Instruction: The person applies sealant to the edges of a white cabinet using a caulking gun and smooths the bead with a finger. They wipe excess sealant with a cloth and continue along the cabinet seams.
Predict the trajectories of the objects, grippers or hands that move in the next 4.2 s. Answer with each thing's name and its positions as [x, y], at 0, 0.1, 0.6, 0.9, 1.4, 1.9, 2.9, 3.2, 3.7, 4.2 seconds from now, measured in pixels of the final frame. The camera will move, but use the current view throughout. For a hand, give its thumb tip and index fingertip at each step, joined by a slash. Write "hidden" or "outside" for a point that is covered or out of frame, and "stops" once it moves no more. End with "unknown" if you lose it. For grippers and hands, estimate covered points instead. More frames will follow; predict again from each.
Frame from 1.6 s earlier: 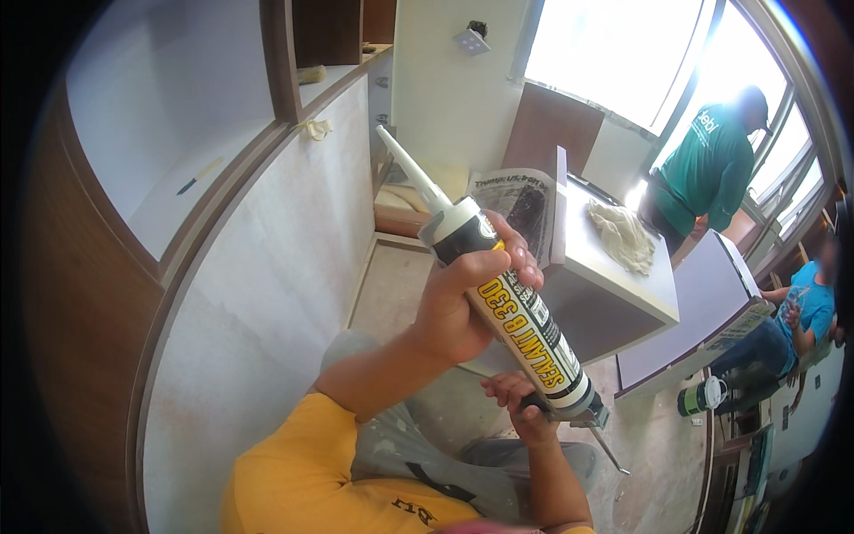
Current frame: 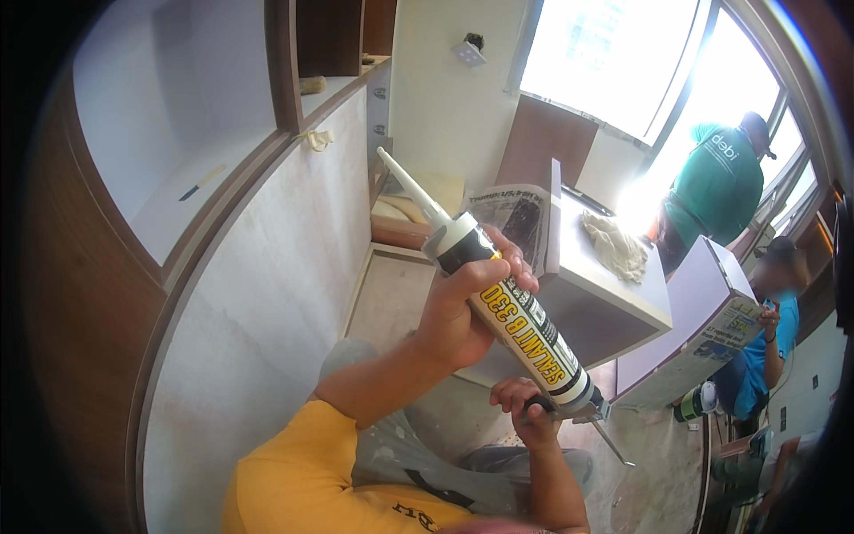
caulking gun with sealant tube: [518, 324] [519, 323] [450, 328] [462, 410] [465, 424] [467, 408] [432, 279] [337, 168] [311, 182] [436, 343]
left hand: [497, 267]/[500, 241] [498, 267]/[501, 241] [457, 303]/[450, 252] [490, 435]/[498, 406] [485, 450]/[489, 426] [484, 434]/[488, 412] [430, 249]/[429, 217] [375, 243]/[365, 224] [359, 275]/[362, 251] [419, 342]/[418, 299]
right hand: [535, 409]/[515, 414] [535, 409]/[516, 414] [489, 474]/[483, 450] [583, 483]/[598, 413] [528, 478]/[523, 419] [541, 435]/[531, 388] [454, 385]/[450, 385] [421, 382]/[416, 379] [417, 381]/[414, 376] [420, 384]/[425, 372]

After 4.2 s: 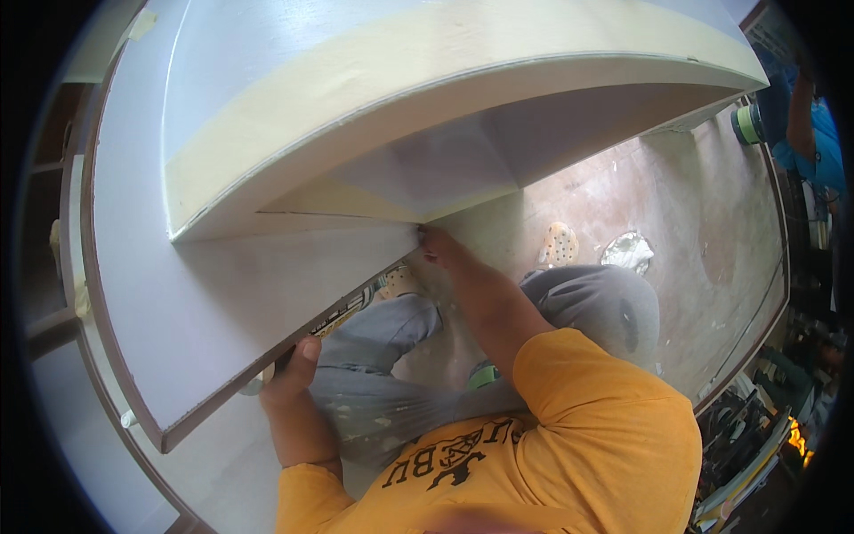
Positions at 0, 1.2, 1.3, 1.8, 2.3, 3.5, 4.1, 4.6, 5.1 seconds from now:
caulking gun with sealant tube: [334, 318] [337, 319] [338, 316] [329, 314] [339, 316] [325, 316] [314, 304] [318, 284] [314, 291]
left hand: [315, 342]/[260, 305] [320, 343]/[275, 307] [323, 343]/[277, 306] [329, 328]/[272, 282] [325, 335]/[276, 295] [335, 318]/[291, 280] [323, 285]/[288, 253] [305, 256]/[279, 218] [298, 260]/[273, 227]
right hand: [421, 244]/[416, 224] [417, 242]/[411, 227] [416, 243]/[410, 227] [419, 243]/[408, 230] [428, 241]/[416, 234] [418, 246]/[414, 242] [412, 226]/[405, 226] [399, 213]/[391, 212] [436, 249]/[380, 228]

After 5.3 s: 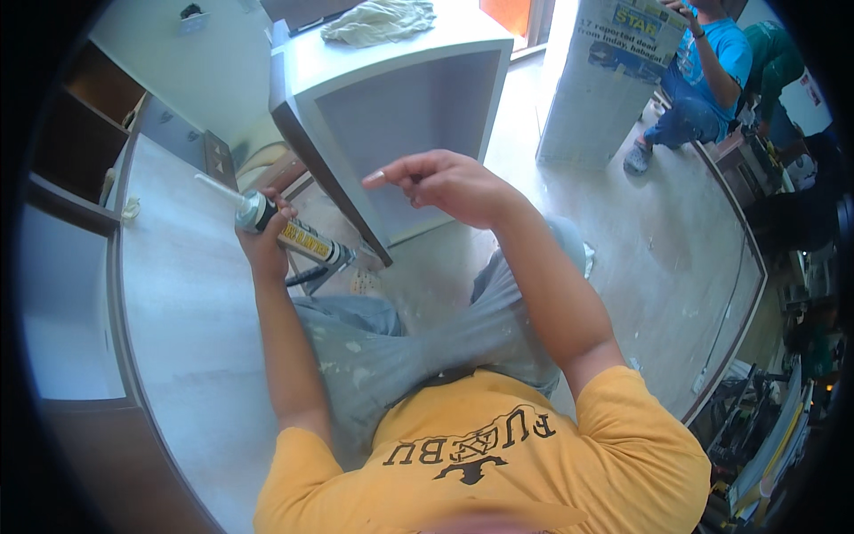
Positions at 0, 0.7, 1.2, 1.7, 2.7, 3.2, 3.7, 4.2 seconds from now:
caulking gun with sealant tube: [296, 235] [282, 259] [280, 256] [284, 252] [269, 274] [265, 265] [272, 260] [223, 291]
left hand: [287, 211]/[273, 192] [269, 237]/[256, 222] [265, 236]/[251, 222] [275, 232]/[258, 221] [260, 252]/[248, 240] [251, 241]/[239, 233] [255, 239]/[242, 227] [184, 296]/[162, 279]
right hand: [418, 204]/[373, 185] [660, 198]/[655, 159] [611, 207]/[599, 181] [535, 49]/[510, 24] [576, 285]/[589, 272] [560, 287]/[560, 288] [572, 286]/[574, 277] [536, 250]/[514, 243]

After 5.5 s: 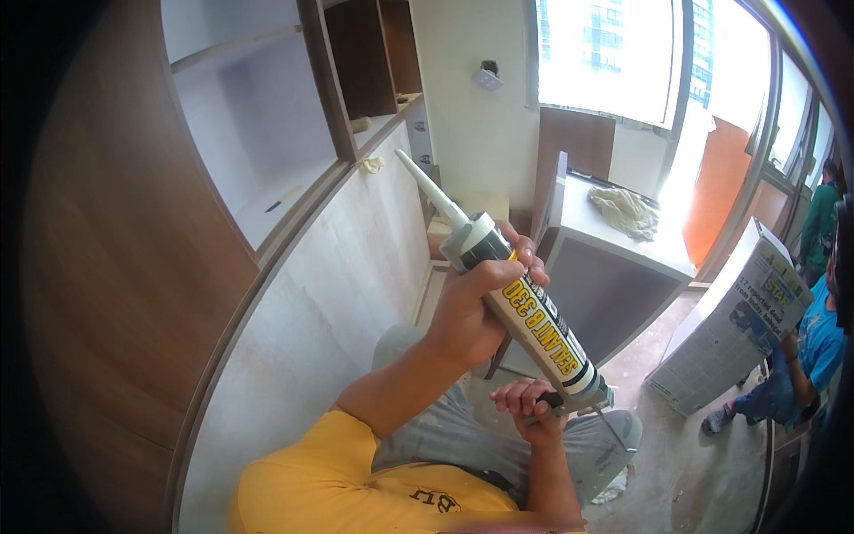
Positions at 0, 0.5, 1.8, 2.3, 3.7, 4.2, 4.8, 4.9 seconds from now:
caulking gun with sealant tube: [531, 320] [526, 320] [533, 326] [537, 325] [479, 345] [496, 325] [499, 266] [497, 270]
left hand: [513, 270]/[511, 236] [501, 262]/[501, 231] [509, 271]/[507, 239] [510, 270]/[509, 239] [508, 370]/[506, 340] [508, 339]/[506, 316] [516, 267]/[522, 240] [512, 267]/[511, 237]
right hand: [545, 408]/[529, 413] [532, 415]/[524, 410] [548, 413]/[535, 416] [549, 412]/[537, 417] [492, 364]/[490, 307] [527, 364]/[521, 310] [545, 355]/[538, 358] [533, 367]/[527, 369]

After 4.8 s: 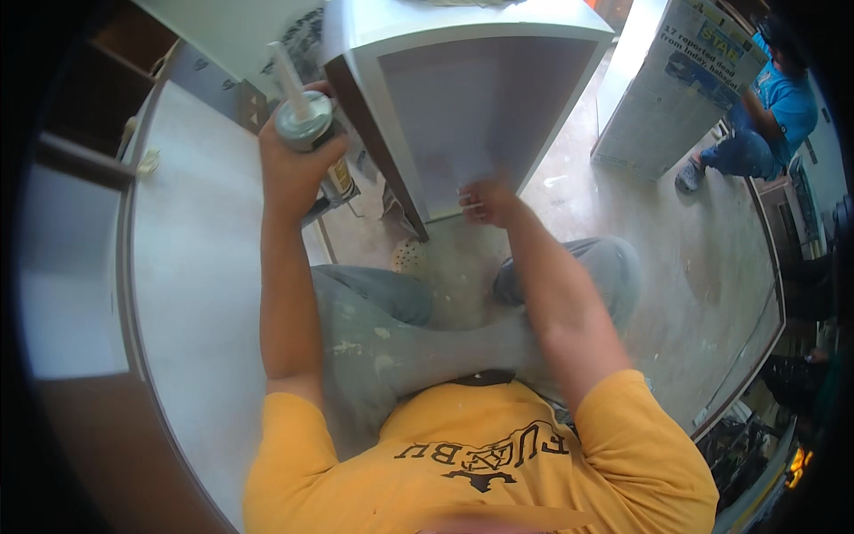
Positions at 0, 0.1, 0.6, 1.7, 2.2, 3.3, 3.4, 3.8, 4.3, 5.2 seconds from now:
caulking gun with sealant tube: [320, 154] [325, 155] [277, 212] [324, 200] [331, 196] [324, 197] [327, 198] [333, 197] [341, 178] [330, 199]
left hand: [342, 137]/[329, 99] [340, 139]/[318, 105] [311, 191]/[283, 167] [341, 194]/[311, 154] [341, 191]/[314, 153] [333, 193]/[302, 158] [334, 195]/[304, 160] [342, 194]/[311, 155] [352, 169]/[320, 138] [324, 192]/[297, 159]
right hand: [464, 189]/[459, 195] [461, 204]/[456, 209] [430, 234]/[427, 235] [428, 230]/[424, 228] [424, 226]/[421, 225] [424, 243]/[422, 233] [423, 244]/[419, 233] [427, 239]/[422, 226] [423, 231]/[419, 219] [425, 245]/[419, 235]

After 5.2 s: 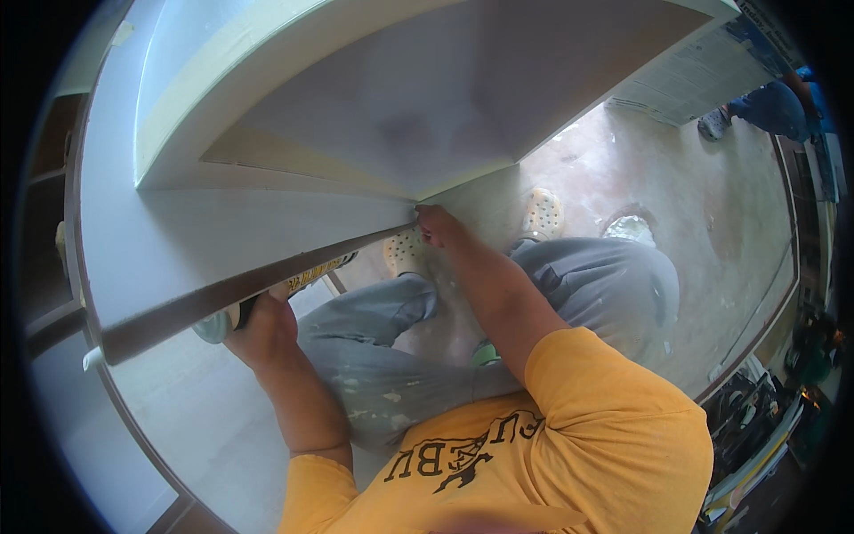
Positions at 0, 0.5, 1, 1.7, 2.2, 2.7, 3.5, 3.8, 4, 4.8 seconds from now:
caulking gun with sealant tube: [280, 290] [282, 293] [281, 271] [283, 259] [288, 251] [283, 249] [286, 251] [280, 256] stops
left hand: [269, 284]/[221, 252] [294, 282]/[238, 250] [292, 257]/[232, 221] [285, 245]/[240, 201] [289, 233]/[244, 186] [292, 235]/[245, 188] [293, 238]/[241, 190] [296, 244]/[243, 190] [296, 240]/[248, 193] [276, 245]/[230, 205]
right hand: [419, 223]/[411, 211] [414, 213]/[409, 208] [408, 207]/[406, 206] [392, 202]/[389, 207] [348, 202]/[330, 199] [416, 263]/[333, 212] [414, 146]/[265, 28] outside outside [416, 210]/[436, 201]

